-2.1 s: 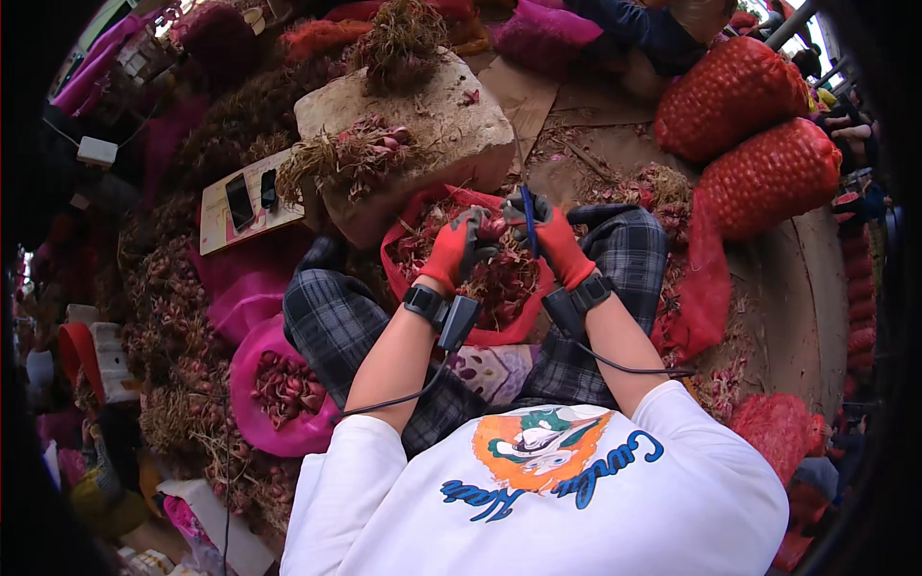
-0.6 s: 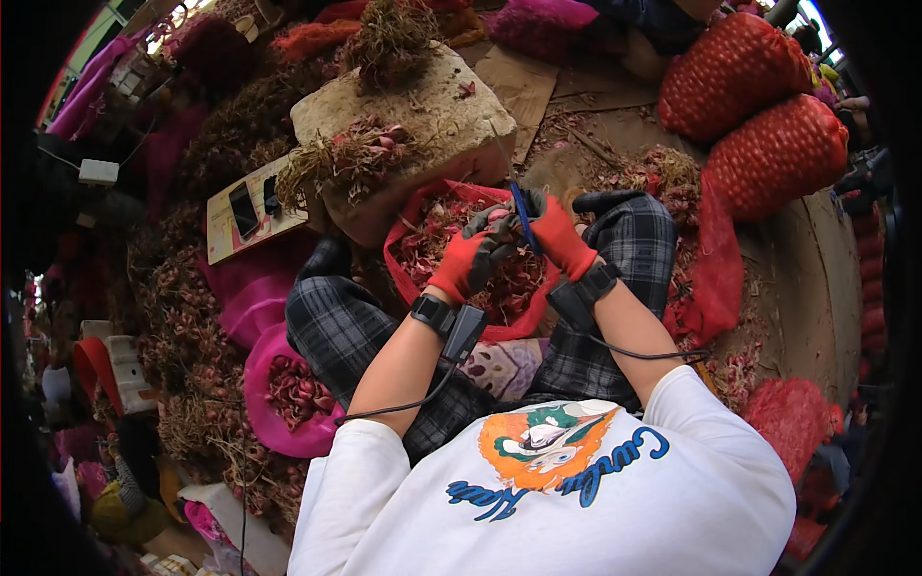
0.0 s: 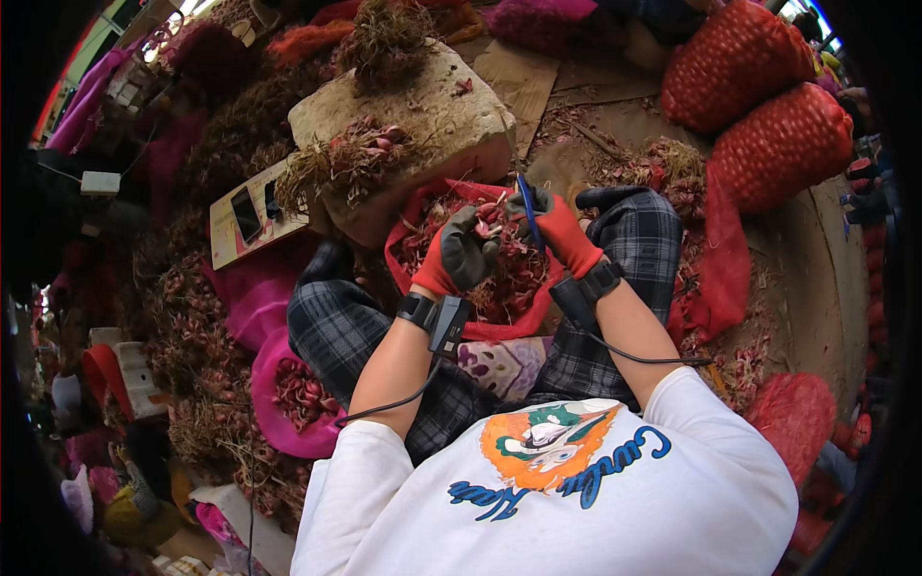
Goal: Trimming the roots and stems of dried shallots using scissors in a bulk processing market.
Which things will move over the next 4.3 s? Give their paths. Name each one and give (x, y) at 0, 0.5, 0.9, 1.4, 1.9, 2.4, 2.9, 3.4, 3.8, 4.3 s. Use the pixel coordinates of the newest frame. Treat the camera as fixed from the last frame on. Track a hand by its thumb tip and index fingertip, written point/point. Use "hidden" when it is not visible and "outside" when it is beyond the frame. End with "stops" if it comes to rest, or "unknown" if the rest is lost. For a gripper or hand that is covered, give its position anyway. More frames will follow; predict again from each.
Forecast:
blue-handled scissors: (521, 183) (518, 195) (491, 213) (519, 183) (541, 216) (554, 251) (556, 250) (554, 247) (559, 254) (537, 227)
small cluster of shallots: (488, 225) (496, 216) (484, 230) (493, 240) (478, 232) (481, 241) (481, 247) (475, 242) (481, 251) (494, 231)
left hand: (469, 209)/(489, 211) (494, 218)/(501, 222) (479, 236)/(473, 223) (476, 242)/(490, 233) (458, 220)/(471, 214) (463, 231)/(477, 220) (464, 229)/(481, 231) (459, 226)/(475, 228) (467, 237)/(481, 236) (481, 221)/(496, 215)
right hand: (516, 216)/(511, 199) (513, 217)/(511, 198) (501, 234)/(501, 210) (513, 225)/(503, 213) (546, 239)/(549, 220) (565, 269)/(569, 256) (568, 274)/(568, 256) (573, 269)/(575, 244) (586, 273)/(584, 250) (546, 259)/(545, 241)

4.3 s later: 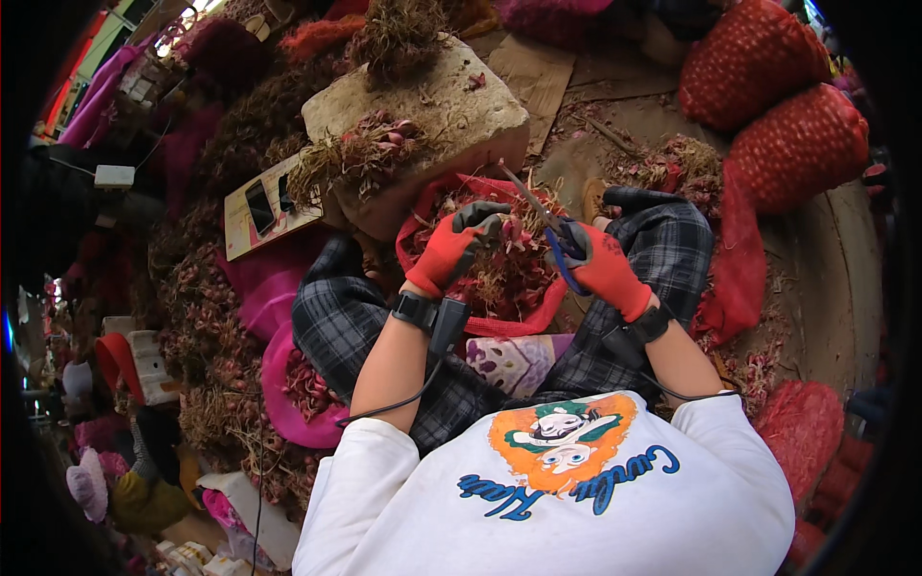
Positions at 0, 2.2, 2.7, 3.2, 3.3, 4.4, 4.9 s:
blue-handled scissors: (549, 223) (510, 186) (518, 178) (511, 187) (507, 194) (489, 226) (539, 185)
small cluster of shallots: (504, 226) (501, 214) (505, 223) (504, 225) (503, 229) hidden (492, 211)
left hand: (492, 216)/(507, 210) (494, 208)/(507, 213) (509, 229)/(507, 222) (508, 226)/(507, 219) (506, 225)/(507, 220) (500, 250)/(508, 243) (479, 200)/(493, 197)
right hand: (557, 256)/(557, 237) (506, 216)/(507, 206) (518, 218)/(506, 197) (507, 219)/(514, 196) (505, 222)/(514, 197) (506, 244)/(504, 221) (529, 215)/(525, 201)

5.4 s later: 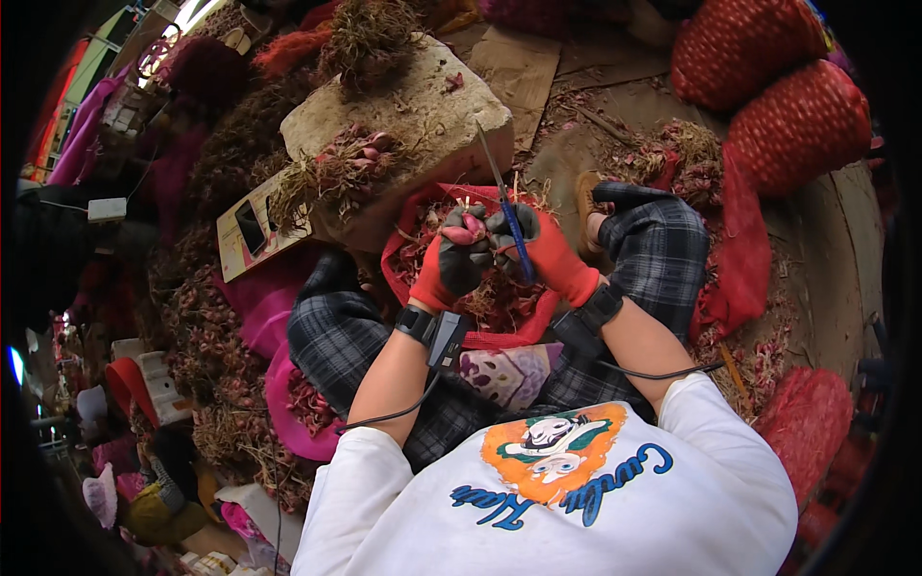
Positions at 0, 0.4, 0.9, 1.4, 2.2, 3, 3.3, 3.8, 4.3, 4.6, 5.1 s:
blue-handled scissors: (503, 196) (513, 198) (514, 206) (581, 223) (531, 274) (523, 276) (513, 255) (464, 243) (483, 253) (542, 200) (529, 143)
small cluster of shallots: (465, 230) (440, 226) hidden hidden hidden hidden hidden hidden hidden hidden hidden
left hand: (464, 226)/(472, 222) (432, 228)/(437, 212) (231, 460)/(207, 442) unknown
right hand: (499, 237)/(497, 218) (514, 226)/(507, 216) (524, 220)/(516, 219) (584, 251)/(579, 245) (536, 299)/(535, 292) (522, 285)/(514, 289) (517, 272)/(506, 272) (473, 271)/(487, 247) (504, 278)/(514, 250) (533, 234)/(521, 220) (517, 145)/(489, 145)

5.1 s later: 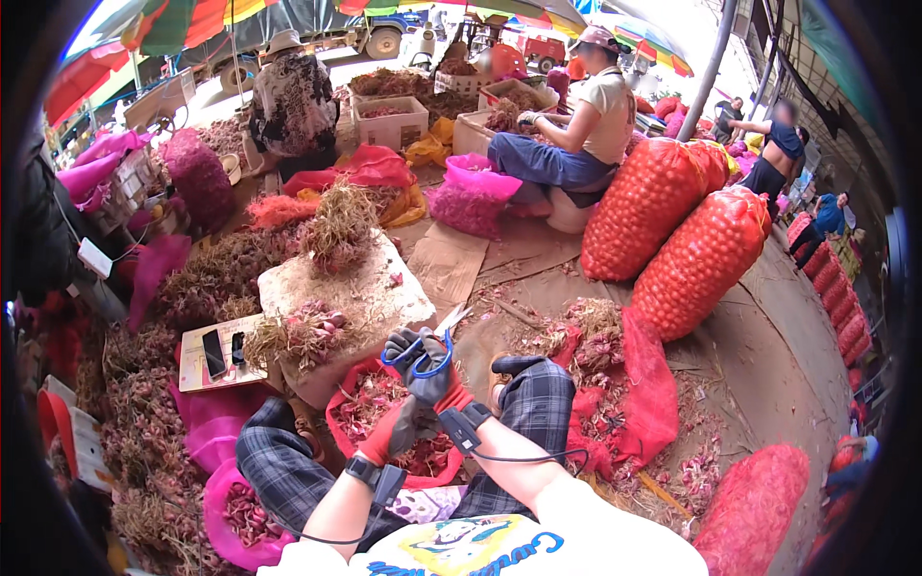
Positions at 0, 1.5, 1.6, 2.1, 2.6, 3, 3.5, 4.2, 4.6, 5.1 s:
blue-handled scissors: (439, 333) (428, 348) (431, 347) (433, 349) (434, 365) (421, 364) (406, 370) (329, 312) (366, 363) (357, 380)
bunch of shallots with dried stalks: (295, 336) (297, 334) (308, 325) (336, 307) (333, 314) (337, 303) (349, 306) (334, 299) (335, 320) (344, 322)
left hand: (416, 399)/(433, 409) (300, 339)/(290, 320) (297, 318)/(299, 310) (337, 324)/(330, 305) (376, 349)/(372, 329) (314, 310)/(322, 321) (338, 323)/(340, 318) (324, 330)/(324, 323) (309, 330)/(311, 340) (309, 336)/(313, 344)
right hand: (431, 334)/(413, 333) (421, 367)/(416, 375) (423, 366)/(417, 370) (428, 365)/(421, 370) (430, 382)/(422, 377) (420, 377)/(411, 379) (407, 384)/(401, 386) (329, 333)/(334, 314) (367, 371)/(362, 386) (359, 386)/(355, 402)

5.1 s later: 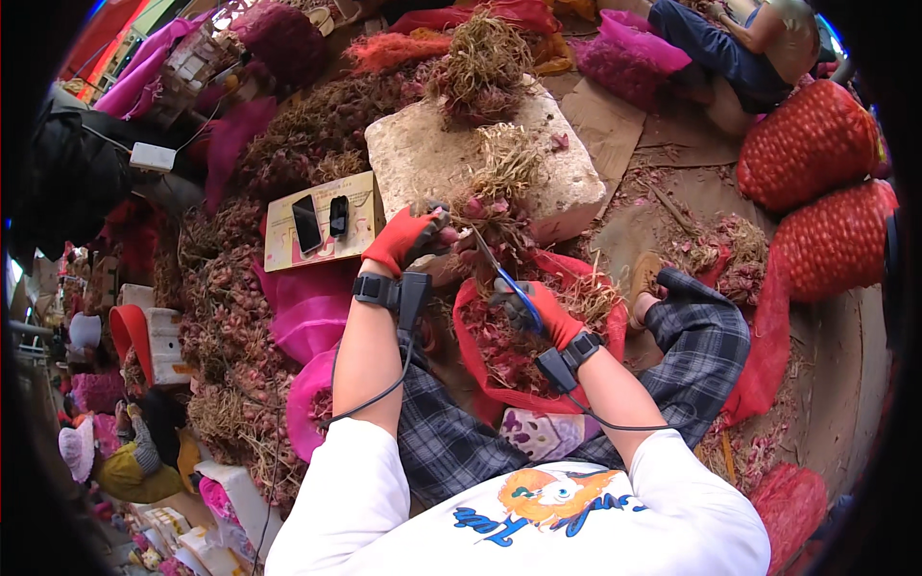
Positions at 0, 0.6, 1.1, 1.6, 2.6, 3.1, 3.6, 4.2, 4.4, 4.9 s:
blue-handled scissors: (501, 272) (510, 268) (496, 271) (495, 271) (589, 283) (572, 329) (571, 334) (559, 352) (583, 320) (581, 378)
bunch of shallots with dried stalks: (494, 194) (493, 196) (500, 200) (504, 194) (491, 156) stops
red shallot bulb: (449, 235) (444, 247) (450, 262) (451, 257) (544, 302) (536, 349) (543, 364) (542, 366) (529, 360) (521, 344)
left hand: (444, 210)/(446, 219) (444, 227)/(445, 226) (449, 238)/(448, 240) (449, 244)/(446, 240) (550, 315)/(554, 306) (520, 351)/(536, 349) (527, 357)/(539, 350) (540, 356)/(555, 350) (514, 342)/(539, 339) (500, 331)/(503, 336)
right hand: (505, 282)/(493, 300) (513, 285)/(512, 296) (499, 288)/(502, 303) (495, 286)/(496, 299) (568, 318)/(566, 306) (565, 352)/(560, 343) (555, 363)/(553, 350) (565, 380)/(561, 352) (579, 355)/(586, 331) (579, 403)/(600, 388)

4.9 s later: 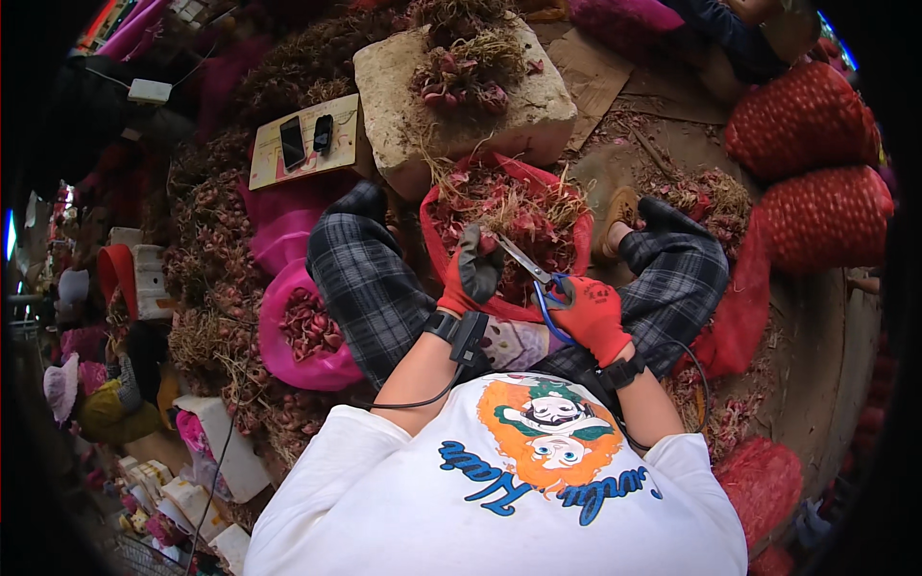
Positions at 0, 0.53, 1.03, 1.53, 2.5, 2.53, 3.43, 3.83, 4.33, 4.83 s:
blue-handled scissors: (545, 279) (548, 283) (537, 281) (549, 283) (547, 283) (548, 284) (541, 211) (543, 217) (548, 282) (549, 288)
red shallot bulb: (487, 245) (495, 247) (490, 246) (497, 251) (501, 251) (502, 252) (510, 243) (509, 264) (487, 246) (495, 253)
left hand: (466, 230)/(469, 235) (486, 241)/(478, 243) (482, 246)/(470, 248) (484, 239)/(480, 239) (488, 239)/(494, 229) (491, 241)/(496, 231) (509, 262)/(497, 230) (494, 241)/(513, 251) (473, 228)/(497, 240) (482, 234)/(499, 245)
right hand: (542, 304)/(565, 293) (544, 310)/(561, 297) (542, 303)/(538, 306) (548, 308)/(568, 301) (545, 311)/(565, 301) (546, 311)/(566, 301) (530, 244)/(520, 240) (541, 248)/(530, 252) (548, 311)/(561, 301) (547, 314)/(565, 310)

